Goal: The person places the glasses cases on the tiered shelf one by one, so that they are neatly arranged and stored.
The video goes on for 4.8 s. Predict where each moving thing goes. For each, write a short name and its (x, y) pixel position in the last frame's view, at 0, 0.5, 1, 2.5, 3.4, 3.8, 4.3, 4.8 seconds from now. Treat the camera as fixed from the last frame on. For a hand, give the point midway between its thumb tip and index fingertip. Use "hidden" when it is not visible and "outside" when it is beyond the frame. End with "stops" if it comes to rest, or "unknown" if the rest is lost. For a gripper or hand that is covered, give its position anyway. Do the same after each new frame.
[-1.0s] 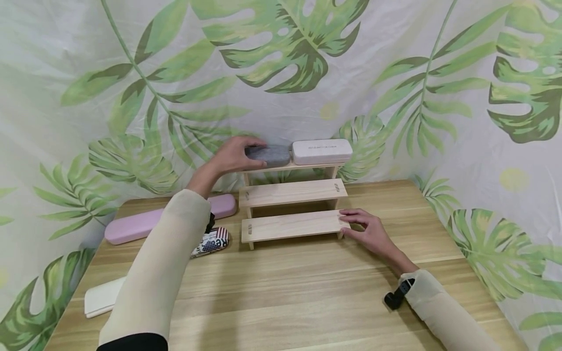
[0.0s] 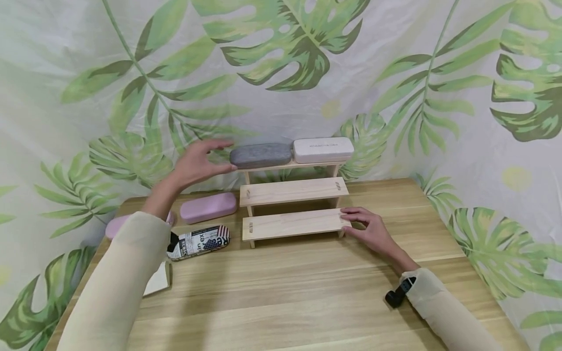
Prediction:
left hand: (225, 156) (207, 167) (202, 186) (197, 232) (198, 239) stops

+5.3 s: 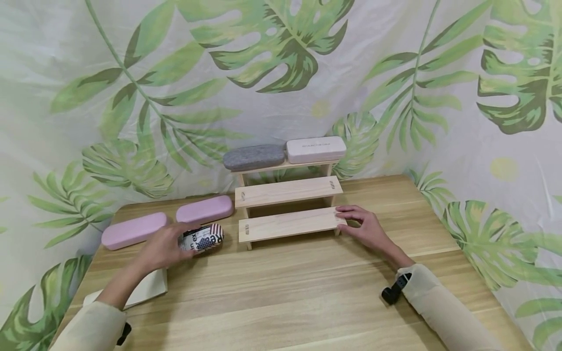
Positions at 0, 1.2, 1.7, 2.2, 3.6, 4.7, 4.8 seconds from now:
newspaper and flag print glasses case: (193, 240) (202, 222) (220, 214) (238, 206) (285, 190) (310, 186) (311, 185)
left hand: (190, 238) (199, 221) (216, 212) (233, 205) (279, 189) (304, 184) (305, 183)

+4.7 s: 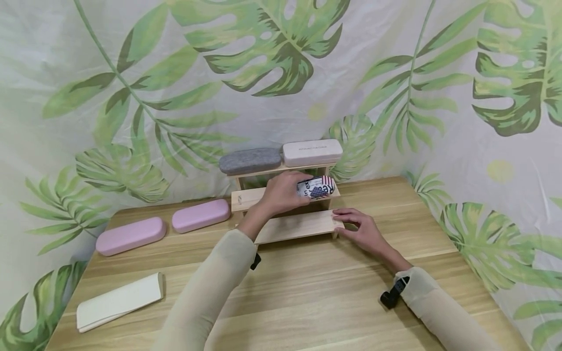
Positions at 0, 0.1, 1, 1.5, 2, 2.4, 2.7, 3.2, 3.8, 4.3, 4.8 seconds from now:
newspaper and flag print glasses case: (306, 189) (308, 189) (318, 188) stops
left hand: (301, 187) (302, 187) (313, 186) (315, 184) (316, 184) (315, 185) (313, 185) (303, 186) (285, 193) (258, 205) (228, 218)

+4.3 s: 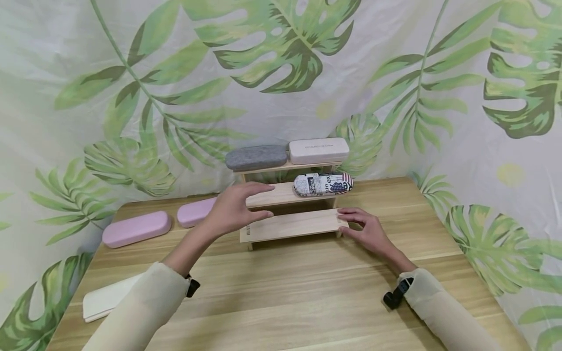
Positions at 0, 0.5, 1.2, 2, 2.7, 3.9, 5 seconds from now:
cream folding glasses case: (119, 293) (119, 293) (119, 293) (119, 293) (119, 293) (128, 290) (131, 284)
left hand: (263, 201) (233, 213) (193, 239) (161, 261) (145, 276) (133, 288) (134, 283)

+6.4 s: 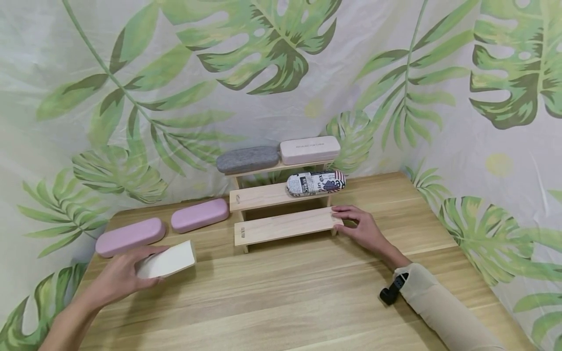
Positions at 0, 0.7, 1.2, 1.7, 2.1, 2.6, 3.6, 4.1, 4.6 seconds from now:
cream folding glasses case: (155, 266) (173, 248) (186, 237) (198, 226) (207, 220) (220, 211) (243, 202) (249, 200) (253, 197)
left hand: (158, 263) (174, 247) (186, 236) (197, 226) (205, 218) (216, 211) (240, 202) (246, 200) (248, 198)

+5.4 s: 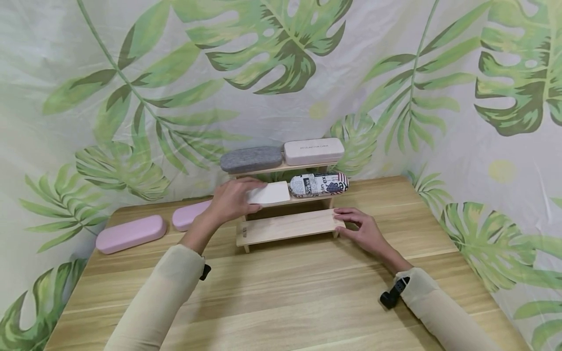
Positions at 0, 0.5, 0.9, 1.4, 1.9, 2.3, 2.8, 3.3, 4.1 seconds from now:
left hand: (255, 196) (256, 195) (256, 194) (253, 194) (244, 196) (232, 198) (213, 200) (192, 204) (180, 210)

